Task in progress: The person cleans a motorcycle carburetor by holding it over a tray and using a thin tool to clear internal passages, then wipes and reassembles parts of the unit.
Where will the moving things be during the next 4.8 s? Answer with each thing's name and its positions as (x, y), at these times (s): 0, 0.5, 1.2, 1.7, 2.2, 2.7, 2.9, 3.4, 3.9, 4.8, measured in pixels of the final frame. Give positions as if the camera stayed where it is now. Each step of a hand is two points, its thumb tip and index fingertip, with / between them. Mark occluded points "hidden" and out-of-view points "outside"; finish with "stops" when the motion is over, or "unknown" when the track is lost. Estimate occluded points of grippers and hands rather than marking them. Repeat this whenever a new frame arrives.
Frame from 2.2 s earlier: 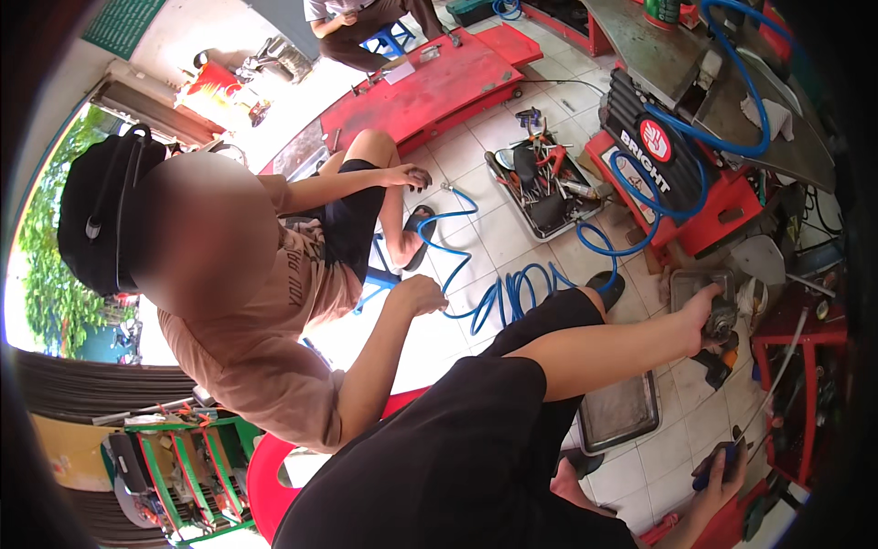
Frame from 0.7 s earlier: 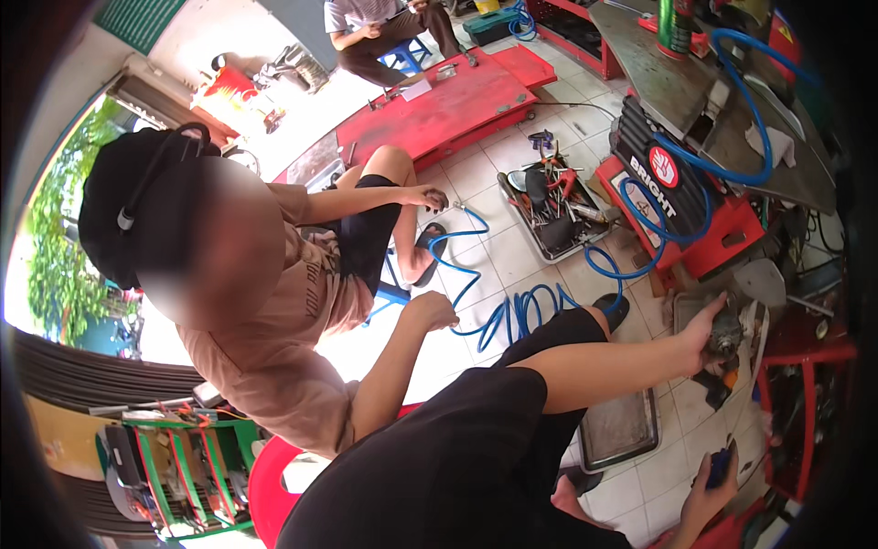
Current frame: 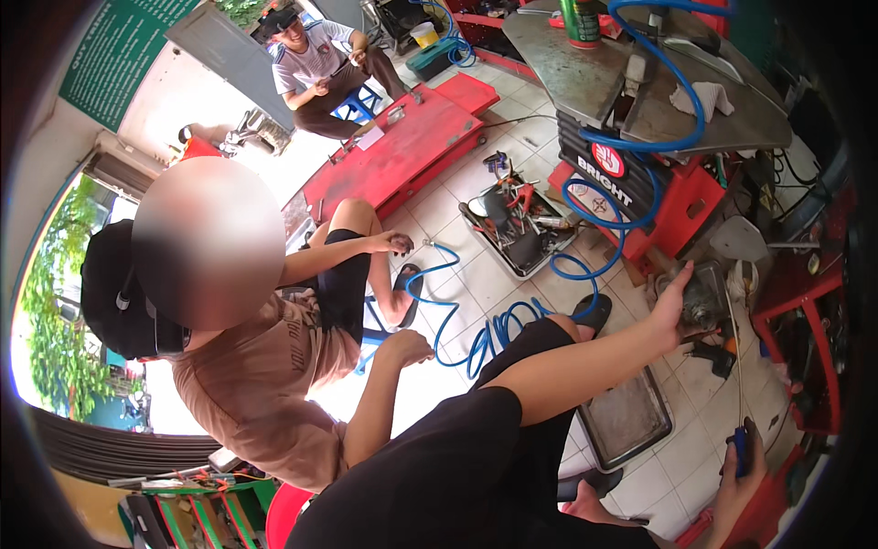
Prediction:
grimy metal carburetor unit: (700, 298) (725, 311) (659, 281) (658, 282) (660, 281) (682, 285) (666, 278) (659, 282) (667, 290) (679, 292)
long blue-handled screwdriver: (741, 405) (754, 438) (712, 401) (710, 399) (707, 404) (722, 413) (731, 400) (726, 399) (734, 401) (736, 398)
left hand: (691, 259)/(712, 277) (711, 271)/(728, 284) (653, 240)/(672, 253) (654, 246)/(669, 255) (667, 251)/(670, 264) (684, 264)/(683, 276) (671, 247)/(674, 257) (666, 248)/(671, 258) (673, 253)/(680, 264) (682, 262)/(682, 273)
right hand: (737, 446)/(752, 421) (749, 465)/(756, 447) (716, 438)/(723, 421) (711, 438)/(719, 421) (716, 440)/(716, 425) (723, 452)/(736, 437) (764, 428)/(744, 409) (724, 438)/(746, 421) (745, 438)/(759, 421) (752, 448)/(768, 428)

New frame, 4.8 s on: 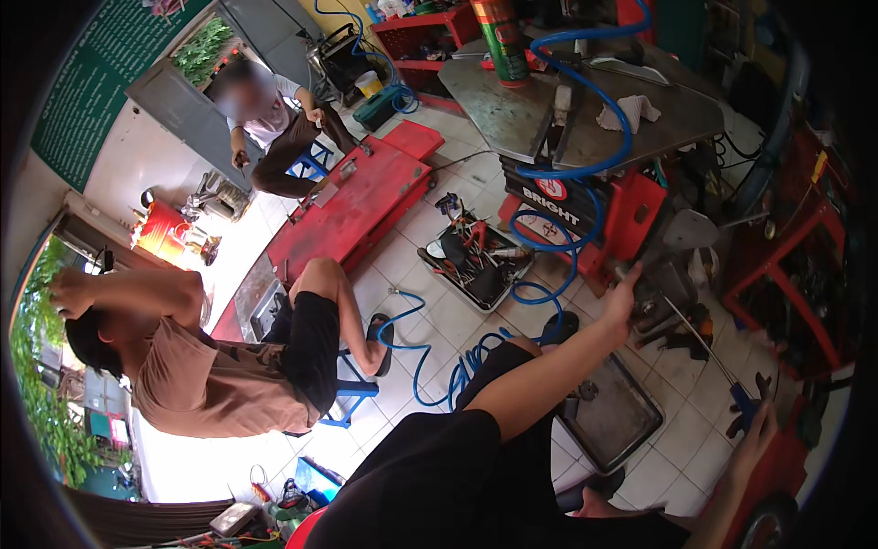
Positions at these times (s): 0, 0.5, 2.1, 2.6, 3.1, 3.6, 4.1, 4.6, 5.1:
grimy metal carburetor unit: (639, 291) (639, 295) (633, 287) (635, 287) (638, 295) (638, 296) (640, 298) (640, 304) (661, 329)
long blue-handled screwdriver: (723, 368) (723, 375) (715, 371) (719, 372) (723, 377) (720, 376) (718, 380) (744, 382) (726, 360)
left hand: (635, 262)/(638, 273) (634, 262)/(641, 273) (630, 254)/(639, 265) (632, 254)/(642, 266) (636, 263)/(644, 274) (635, 265)/(644, 274) (637, 267)/(646, 275) (634, 273)/(649, 284) (666, 308)/(664, 310)
right hand: (754, 405)/(764, 381) (752, 406)/(760, 385) (733, 402)/(748, 375) (745, 402)/(755, 379) (733, 421)/(758, 388) (739, 416)/(757, 388) (735, 413)/(749, 387) (758, 398)/(757, 380) (694, 369)/(689, 389)

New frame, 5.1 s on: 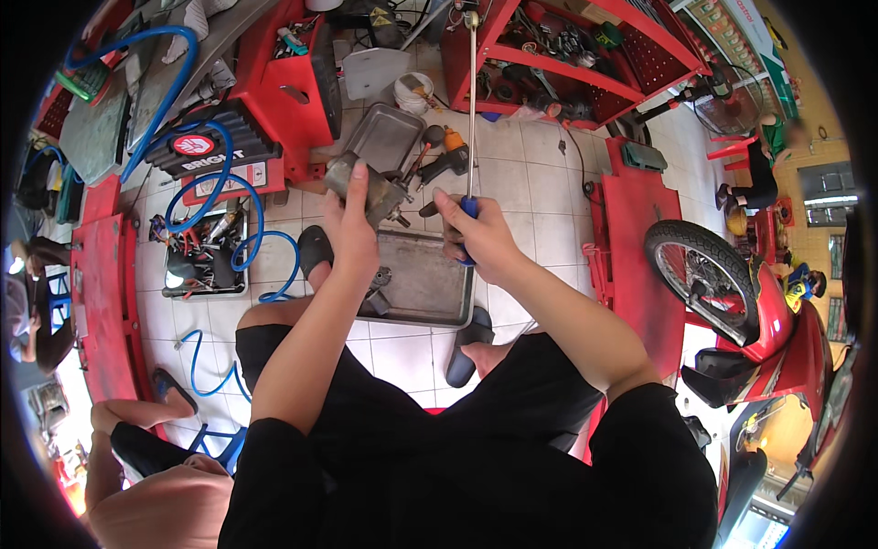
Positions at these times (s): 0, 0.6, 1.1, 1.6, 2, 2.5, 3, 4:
grimy metal carburetor unit: (368, 189) (381, 197) (380, 197) (381, 198) (381, 199) (385, 193) (364, 202) (380, 196)
long blue-handled screwdriver: (471, 165) (467, 171) (469, 176) (461, 177) (461, 179) (474, 171) (441, 172) (475, 172)
left hand: (351, 168)/(360, 168) (373, 175)/(383, 178) (370, 177)/(381, 176) (373, 176)/(383, 178) (373, 176)/(384, 178) (370, 175)/(380, 177) (346, 175)/(364, 169) (370, 171)/(381, 174)
right hand: (435, 201)/(448, 222) (429, 203)/(426, 220) (430, 199)/(435, 218) (430, 199)/(434, 217) (433, 200)/(435, 217) (436, 196)/(435, 216) (410, 198)/(411, 214) (423, 206)/(427, 212)

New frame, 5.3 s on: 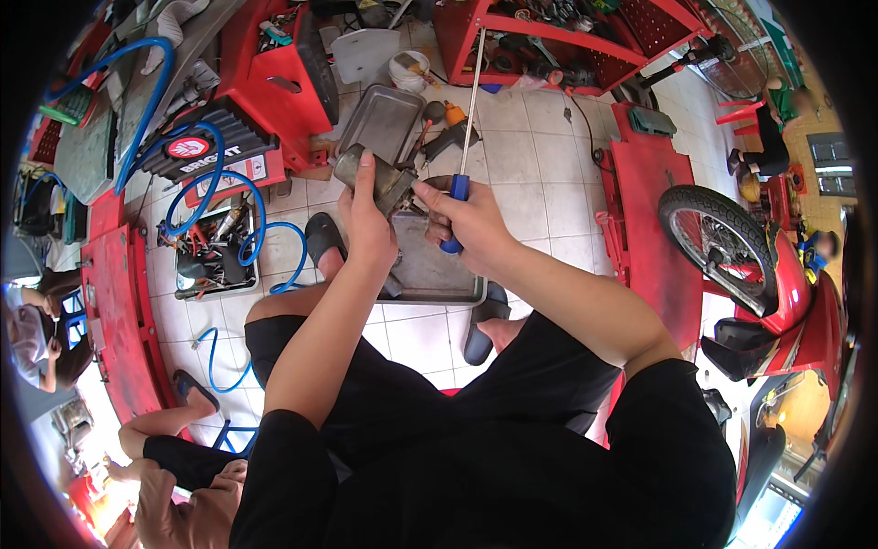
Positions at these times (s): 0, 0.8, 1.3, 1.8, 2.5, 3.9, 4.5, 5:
grimy metal carburetor unit: (376, 180) (374, 180) (373, 179) (373, 179) (353, 174) (339, 167) (316, 166) (311, 167)
long blue-handled screwdriver: (465, 148) (466, 147) (464, 145) (465, 144) (467, 143) (466, 137) (453, 200) (448, 205)
left hand: (363, 158)/(376, 157) (358, 157)/(373, 156) (359, 157)/(376, 155) (358, 157)/(376, 155) (327, 148)/(350, 145) (304, 151)/(326, 140) (282, 153)/(308, 138) (275, 154)/(303, 138)
right hand: (424, 177)/(432, 197) (423, 180)/(434, 200) (420, 181)/(425, 194) (419, 182)/(427, 193) (438, 181)/(446, 192) (486, 173)/(483, 159) (506, 226)/(486, 190) (501, 228)/(479, 194)

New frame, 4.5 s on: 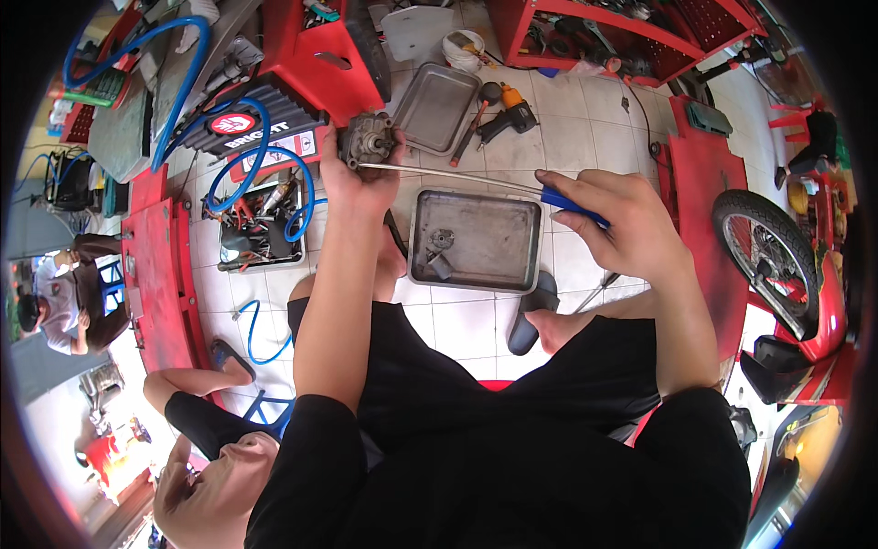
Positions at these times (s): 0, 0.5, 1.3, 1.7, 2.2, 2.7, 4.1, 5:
grimy metal carburetor unit: (369, 143) (363, 144) (315, 162) (319, 161) (345, 155) (345, 153) (335, 155) (323, 155)
long blue-handled screwdriver: (514, 187) (509, 191) (461, 204) (466, 198) (482, 198) (482, 201) (470, 223) (469, 183)
left hand: (333, 129)/(360, 115) (325, 130)/(355, 114) (289, 146)/(311, 133) (291, 142)/(312, 133) (312, 137)/(342, 122) (312, 136)/(343, 122) (290, 146)/(321, 130) (275, 153)/(308, 125)
right hand: (568, 219)/(549, 179) (562, 220)/(542, 182) (521, 242)/(501, 198) (505, 226)/(491, 190) (532, 222)/(520, 188) (530, 225)/(518, 194) (513, 227)/(499, 240) (534, 193)/(533, 166)

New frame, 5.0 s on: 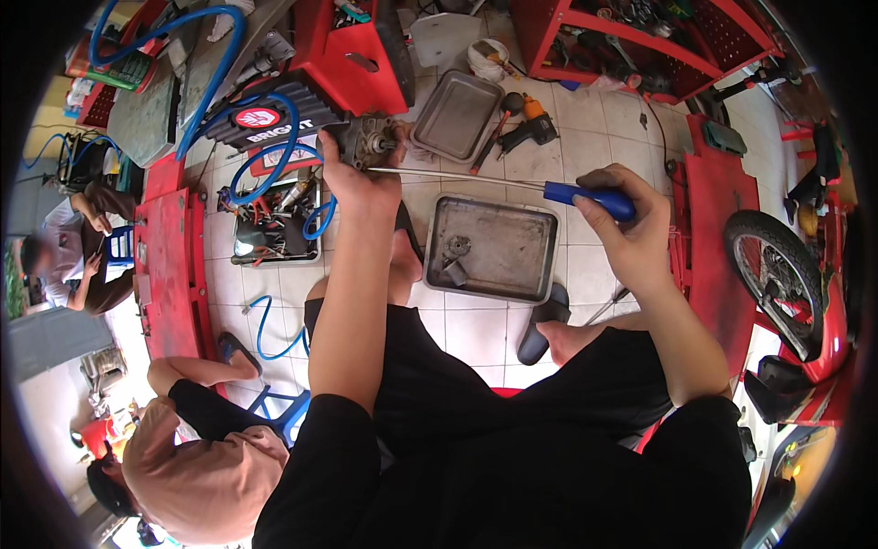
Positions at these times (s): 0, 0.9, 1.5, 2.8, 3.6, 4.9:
grimy metal carburetor unit: (368, 144) (363, 154) (392, 139) (386, 148) (386, 149) (491, 172)
long blue-handled screwdriver: (521, 184) (526, 192) (536, 191) (538, 203) (532, 222) (510, 220)
left hand: (318, 138)/(355, 113) (324, 136)/(349, 121) (344, 129)/(376, 114) (343, 135)/(371, 117) (344, 134)/(374, 116) (440, 161)/(495, 163)
right hand: (583, 199)/(584, 173) (584, 220)/(594, 185) (596, 221)/(606, 170) (597, 218)/(609, 158) (580, 229)/(578, 200) (505, 224)/(506, 204)

